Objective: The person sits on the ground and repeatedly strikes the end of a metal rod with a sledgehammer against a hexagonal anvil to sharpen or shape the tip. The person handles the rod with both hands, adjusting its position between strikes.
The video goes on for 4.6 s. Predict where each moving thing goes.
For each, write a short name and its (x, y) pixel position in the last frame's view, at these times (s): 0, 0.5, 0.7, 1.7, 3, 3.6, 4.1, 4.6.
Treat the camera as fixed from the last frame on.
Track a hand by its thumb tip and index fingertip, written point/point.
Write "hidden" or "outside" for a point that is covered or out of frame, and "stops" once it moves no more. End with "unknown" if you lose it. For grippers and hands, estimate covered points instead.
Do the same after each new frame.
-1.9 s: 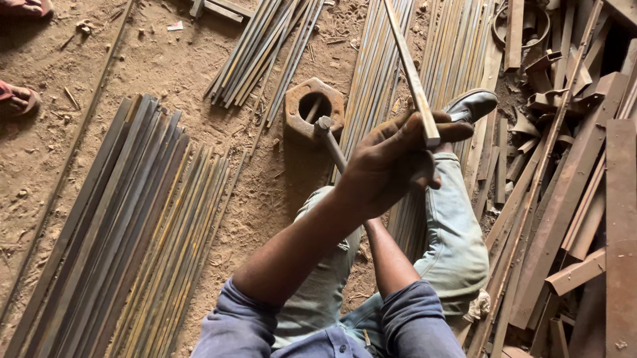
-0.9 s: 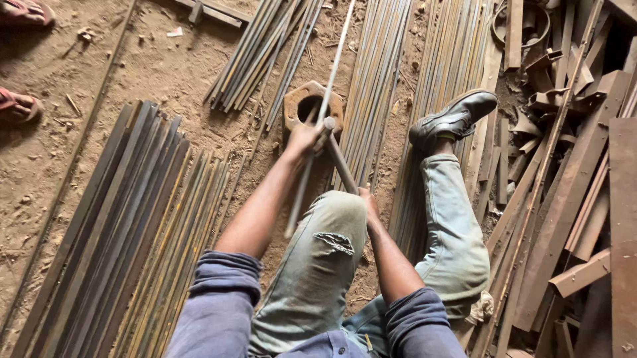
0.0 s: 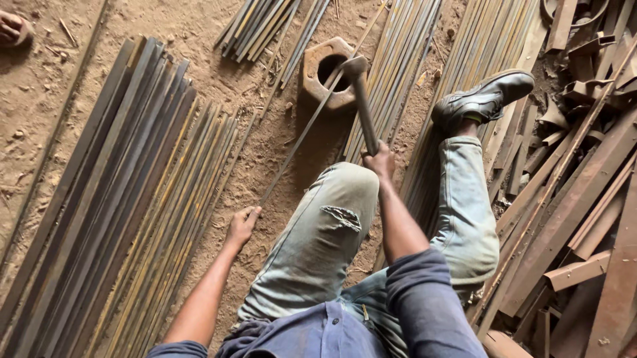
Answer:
thin square metal rod: (326, 96) (309, 114) (321, 109) (497, 23) (418, 42) (351, 65) (357, 56) (463, 18)
sledgehammer with metal handle: (363, 104) (375, 73) (366, 109) (353, 119) (354, 109) (402, 81) (360, 130) (355, 111)
left hand: (258, 211)/(258, 217) (223, 253)/(229, 255) (233, 250)/(237, 245) (475, 125)/(511, 114) (379, 123)/(395, 129) (303, 154)/(301, 171) (307, 150)/(308, 167) (422, 116)/(455, 96)
right hand: (366, 149)/(372, 145) (373, 126)/(378, 123) (369, 156)/(374, 151) (363, 169)/(372, 167) (360, 171)/(361, 172) (392, 142)/(383, 149) (364, 161)/(365, 168) (359, 165)/(358, 179)

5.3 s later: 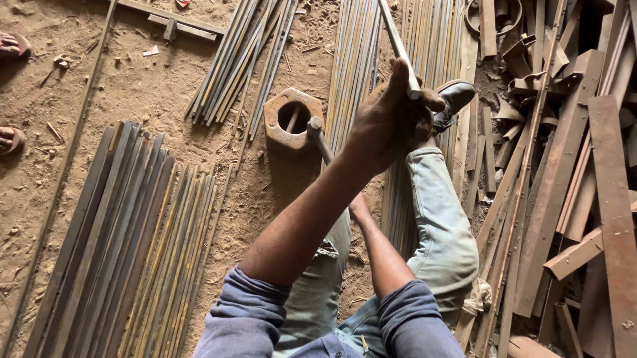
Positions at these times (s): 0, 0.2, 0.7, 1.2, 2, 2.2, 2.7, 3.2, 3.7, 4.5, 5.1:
thin square metal rod: (389, 24) (387, 24) (312, 87) (311, 88) (339, 45) (363, 28) (377, 18) (333, 61) (300, 96) (306, 82) (343, 70)
sledgehammer with metal handle: (324, 149) (325, 149) (338, 146) (346, 110) (331, 178) (333, 172) (318, 154) (326, 172) (334, 137) (337, 153) (323, 149)
left hand: (391, 67)/(417, 92) (387, 72)/(414, 96) (281, 186)/(284, 198) (287, 178)/(290, 191) (333, 109)/(354, 91) (362, 75)/(384, 45) (372, 53)/(404, 60) (322, 127)/(324, 137) (283, 175)/(288, 186) (288, 170)/(290, 169) (353, 178)/(354, 162)
right hand: (342, 189)/(346, 189) (342, 186)/(345, 183) (349, 179)/(348, 200) (346, 154)/(344, 166) (330, 203)/(336, 201) (331, 202)/(339, 200) (336, 198)/(338, 198) (326, 204)/(329, 208) (328, 186)/(334, 191) (342, 193)/(346, 192) (338, 195)/(342, 191)

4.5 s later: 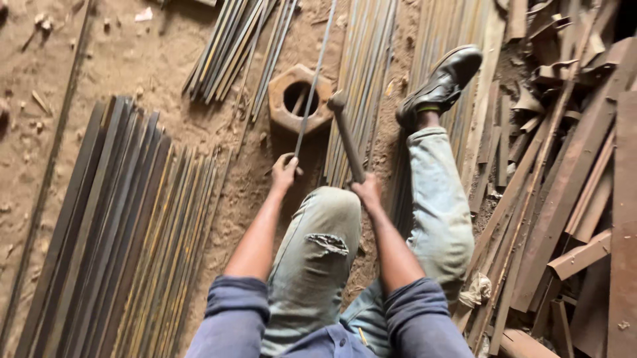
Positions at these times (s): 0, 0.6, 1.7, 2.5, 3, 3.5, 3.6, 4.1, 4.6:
thin square metal rod: (320, 62) (377, 54) (366, 45) (318, 61) (310, 89) (294, 117) (291, 124) (278, 122) (107, 102)
sledgehammer with metal handle: (347, 139) (333, 134) (342, 161) (343, 146) (358, 95) (342, 85) (346, 87) (331, 138) (345, 153)
left hand: (296, 156)/(298, 154) (380, 178)/(379, 159) (371, 89)/(374, 105) (294, 148)/(286, 145) (268, 183)/(268, 192) (243, 235)/(246, 246) (238, 242)/(241, 251) (230, 239)/(230, 242) (59, 70)/(120, 85)
right hand: (350, 182)/(355, 180) (346, 183)/(351, 179) (341, 194)/(347, 194) (344, 193)/(347, 187) (344, 149)/(356, 156) (340, 142)/(347, 142) (336, 138)/(345, 140) (343, 180)/(348, 172) (347, 191)/(361, 188)

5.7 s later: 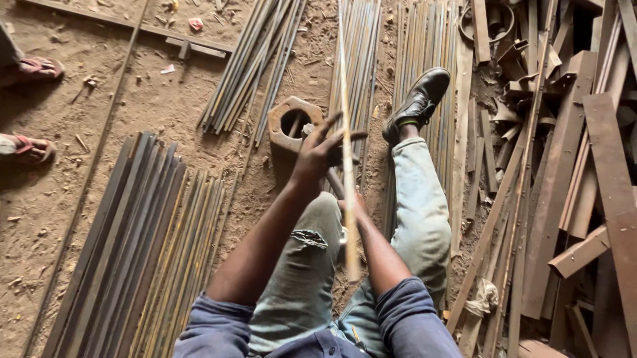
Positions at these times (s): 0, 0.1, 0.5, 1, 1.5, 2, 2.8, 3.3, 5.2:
thin square metal rod: (345, 104) (351, 107) (360, 88) (357, 82) (318, 130) (280, 157) (266, 157) (296, 114) (310, 94)
sledgehammer with metal handle: (328, 169) (323, 162) (316, 157) (318, 157) (335, 176) (341, 135) (323, 159) (329, 162) (330, 169)
left hand: (337, 136)/(338, 115) (351, 120)/(357, 102) (352, 88)/(374, 70) (346, 87)/(375, 101) (323, 139)/(325, 145) (231, 289)/(232, 285) (214, 298)/(208, 290) (281, 194)/(286, 200) (288, 206)/(293, 203)
right hand: (330, 199)/(340, 195) (329, 199)/(340, 197) (330, 200)/(336, 200) (333, 198)/(338, 197) (337, 201)/(335, 202) (335, 185)/(342, 185) (333, 196)/(344, 190) (337, 198)/(350, 194) (343, 198)/(344, 195)

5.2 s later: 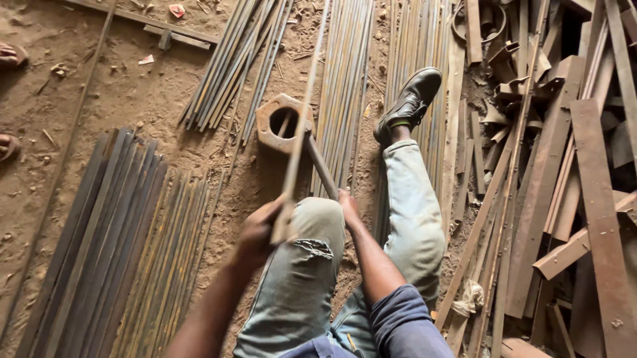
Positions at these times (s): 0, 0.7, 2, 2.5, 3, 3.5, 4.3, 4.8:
thin square metal rod: (309, 92) (300, 110) (363, 26) (370, 25) (357, 33) (295, 102) (291, 94) (335, 56)
sledgehammer with metal handle: (320, 166) (345, 110) (312, 143) (312, 142) (311, 145) (327, 135) (335, 154) (327, 142)
left hand: (283, 210)/(287, 207) (274, 201)/(276, 213) (359, 52)/(390, 45) (360, 46)/(387, 57) (350, 53)/(374, 60) (279, 190)/(281, 203) (267, 200)/(271, 213) (338, 129)/(356, 152)
right hand: (334, 196)/(334, 192) (335, 167)/(342, 164) (322, 197)/(335, 189) (320, 196)/(333, 185) (320, 200)/(333, 191) (329, 186)/(335, 179) (340, 196)/(346, 186) (325, 198)/(330, 183)

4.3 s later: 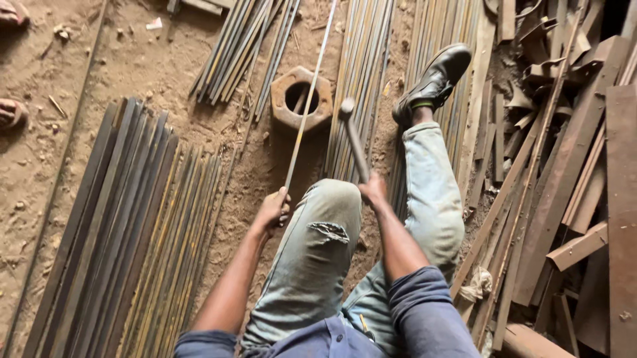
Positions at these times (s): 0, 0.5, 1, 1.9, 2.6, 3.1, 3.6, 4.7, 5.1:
thin square metal rod: (316, 78) (383, 43) (414, 13) (308, 99) (311, 92) (359, 63) (404, 61) (429, 25) (431, 26)
sledgehammer with metal handle: (355, 142) (349, 130) (350, 130) (373, 100) (341, 135) (345, 147) (343, 135) (336, 139) (338, 139)
left hand: (285, 188)/(289, 201) (379, 125)/(396, 150) (420, 86)/(453, 89) (279, 211)/(278, 213) (275, 216)/(273, 218) (330, 176)/(341, 154) (387, 178)/(410, 176) (426, 87)/(463, 117) (426, 85)/(460, 120)
right hand: (359, 186)/(365, 176) (344, 188)/(350, 173) (347, 190)/(352, 186) (355, 159)/(362, 155) (347, 175)/(357, 159) (347, 184)/(357, 180) (351, 183)/(353, 179) (354, 182)/(356, 178) (350, 181)/(351, 176)

